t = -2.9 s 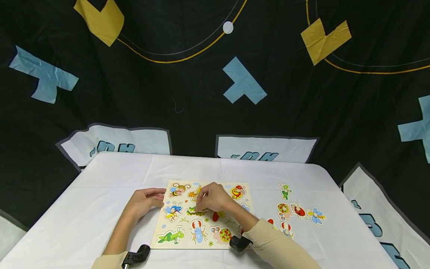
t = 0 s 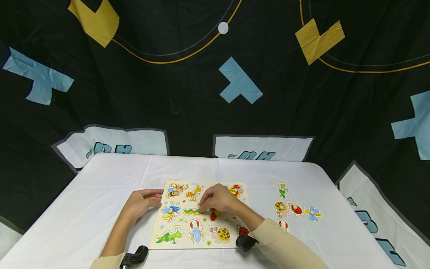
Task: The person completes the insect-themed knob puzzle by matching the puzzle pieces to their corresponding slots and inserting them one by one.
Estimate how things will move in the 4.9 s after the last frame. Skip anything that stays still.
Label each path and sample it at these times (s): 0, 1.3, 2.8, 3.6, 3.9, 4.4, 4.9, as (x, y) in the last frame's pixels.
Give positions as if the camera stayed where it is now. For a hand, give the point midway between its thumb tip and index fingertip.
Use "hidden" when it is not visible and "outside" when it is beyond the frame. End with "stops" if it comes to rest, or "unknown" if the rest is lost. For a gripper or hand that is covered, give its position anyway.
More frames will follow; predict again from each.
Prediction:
right hand: (196, 207) (230, 199) (252, 216) (260, 224) stops

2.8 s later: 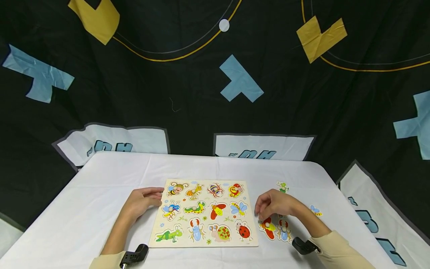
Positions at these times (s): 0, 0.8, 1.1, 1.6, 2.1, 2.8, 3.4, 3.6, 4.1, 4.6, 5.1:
red-winged firefly puzzle piece: (269, 227) (269, 228) (269, 228) (269, 229) (269, 228) (270, 228) (267, 223) (265, 221) (255, 216) (243, 215) (234, 213)
right hand: (252, 215) (260, 223) (261, 224) (261, 225) (262, 225) (262, 224) (260, 219) (258, 217) (247, 213) (236, 211) (228, 209)

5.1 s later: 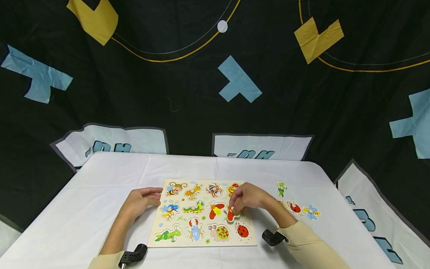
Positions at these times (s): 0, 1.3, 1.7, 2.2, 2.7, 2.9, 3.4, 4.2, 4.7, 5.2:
red-winged firefly puzzle piece: (233, 212) (218, 210) stops
right hand: (227, 209) (213, 206) (211, 206) (211, 207) (210, 207) (210, 208) (210, 207) (210, 207) (219, 202) (232, 197)

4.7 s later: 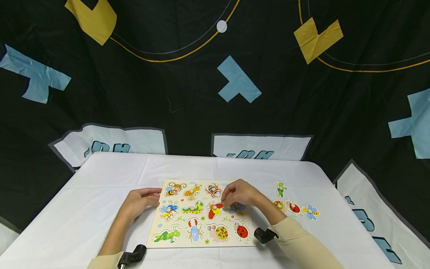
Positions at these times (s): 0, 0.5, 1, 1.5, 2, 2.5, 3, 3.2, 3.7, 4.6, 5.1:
right hand: (218, 202) (231, 197) (242, 196) (255, 196) (270, 196) (284, 197) (294, 201) (296, 203) (300, 206) stops

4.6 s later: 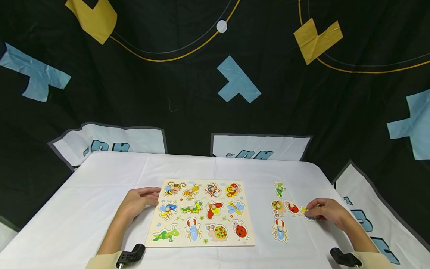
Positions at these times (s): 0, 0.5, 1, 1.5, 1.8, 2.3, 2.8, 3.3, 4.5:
blue-winged yellow dragonfly puzzle piece: (308, 213) (308, 212) (308, 211) (299, 206) (294, 204) (285, 201) (276, 199) (264, 199) (244, 204)
right hand: (300, 210) (299, 209) (301, 208) (293, 204) (288, 201) (279, 198) (270, 197) (260, 197) (242, 203)

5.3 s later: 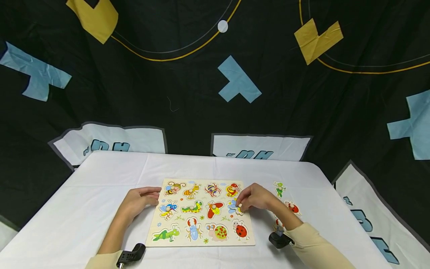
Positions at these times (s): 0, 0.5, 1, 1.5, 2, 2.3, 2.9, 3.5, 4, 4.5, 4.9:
right hand: (234, 207) (232, 207) (231, 209) (231, 208) (231, 208) (232, 207) (243, 197) (254, 187) (266, 183) (272, 182) (275, 183)

